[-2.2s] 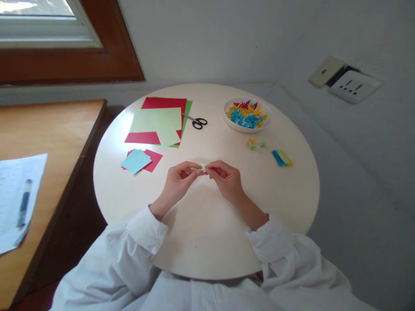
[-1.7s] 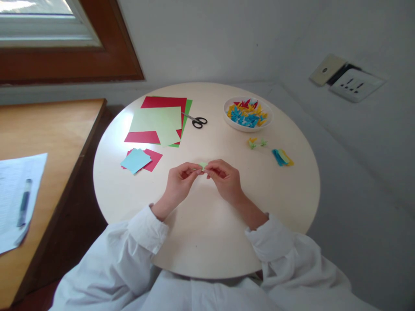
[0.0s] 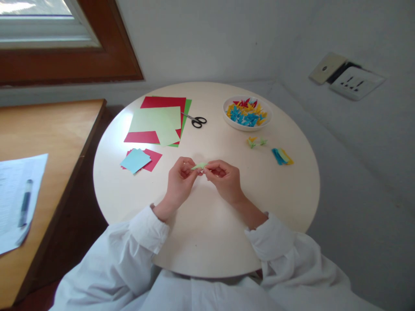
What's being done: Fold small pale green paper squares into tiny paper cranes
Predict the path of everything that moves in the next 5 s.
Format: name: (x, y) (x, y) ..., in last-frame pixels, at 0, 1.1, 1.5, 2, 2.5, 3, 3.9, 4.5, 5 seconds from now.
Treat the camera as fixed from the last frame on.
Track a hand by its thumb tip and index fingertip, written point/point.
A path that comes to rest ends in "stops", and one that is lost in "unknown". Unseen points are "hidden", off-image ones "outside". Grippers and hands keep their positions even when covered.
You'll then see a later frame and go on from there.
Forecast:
left hand: (203, 168)/(194, 167) (205, 169)/(203, 169) (201, 168)/(199, 169) (205, 170)/(204, 169) (201, 166)/(199, 168) (199, 170)/(206, 159) (204, 169)/(202, 167) stops

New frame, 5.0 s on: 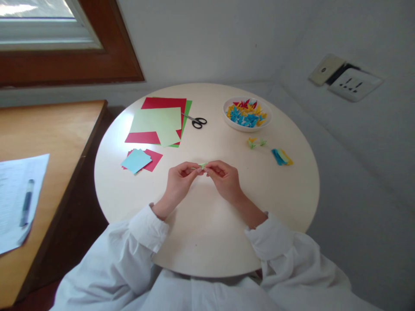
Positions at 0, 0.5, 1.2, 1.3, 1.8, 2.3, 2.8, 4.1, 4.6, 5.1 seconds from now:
small pale green folded paper crane: (202, 166) (201, 166) (201, 167) (201, 167) (201, 169) (200, 170) (204, 169) (203, 172) stops
left hand: (203, 169)/(202, 169) (202, 168)/(200, 169) (203, 168)/(196, 171) (203, 168)/(194, 171) (203, 166)/(201, 164) (201, 168)/(201, 171) (203, 170)/(202, 173) (205, 172)/(201, 177) (205, 173)/(202, 180) (207, 178)/(204, 181)
right hand: (204, 169)/(204, 169) (203, 169)/(204, 169) (204, 170)/(204, 170) (203, 169)/(204, 170) (203, 171)/(203, 172) (202, 172)/(202, 172) (202, 172)/(207, 168) (204, 168)/(206, 174) (205, 167)/(211, 177) (205, 169)/(211, 177)

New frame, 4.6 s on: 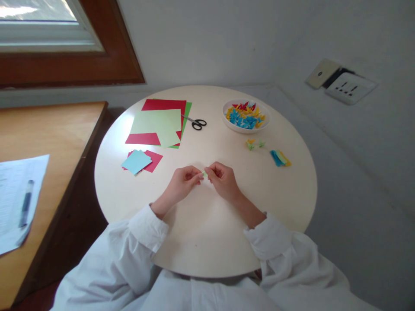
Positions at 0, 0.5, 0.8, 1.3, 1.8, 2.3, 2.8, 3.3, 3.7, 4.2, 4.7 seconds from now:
small pale green folded paper crane: (204, 175) (204, 175) (202, 174) (202, 174) (203, 169) (206, 166) (211, 165) (211, 167) (211, 166) (211, 165) (210, 157)
left hand: (205, 174)/(202, 181) (206, 179)/(204, 181) (204, 176)/(202, 181) (206, 176)/(204, 181) (200, 171)/(199, 176) (200, 171)/(204, 172) (210, 165)/(208, 171) (212, 166)/(208, 175) (214, 167)/(211, 172) (211, 168)/(210, 167) (210, 161)/(207, 160)
right hand: (205, 168)/(210, 178) (205, 170)/(210, 178) (204, 169)/(205, 175) (202, 172)/(204, 175) (199, 174)/(202, 172) (205, 169)/(207, 170) (210, 159)/(218, 170) (210, 159)/(220, 170) (209, 162)/(215, 171) (209, 158)/(218, 170) (210, 160)/(215, 161)

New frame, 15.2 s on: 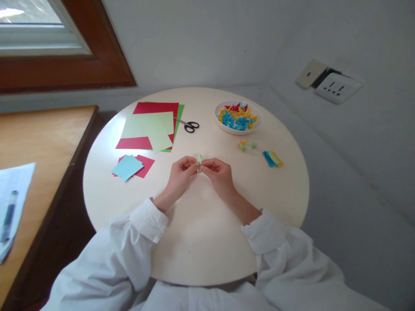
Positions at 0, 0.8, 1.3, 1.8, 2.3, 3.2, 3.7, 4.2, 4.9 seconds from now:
left hand: (201, 164)/(198, 165) (199, 166)/(193, 167) (199, 165)/(191, 162) (198, 164)/(197, 165) (199, 164)/(195, 165) (200, 164)/(195, 164) (193, 160)/(189, 164) (194, 160)/(191, 166) (197, 162)/(190, 159)
right hand: (200, 166)/(202, 165) (198, 169)/(203, 165) (198, 168)/(196, 174) (196, 170)/(196, 174) (196, 170)/(196, 175) (196, 170)/(198, 175) (195, 170)/(196, 170) stops

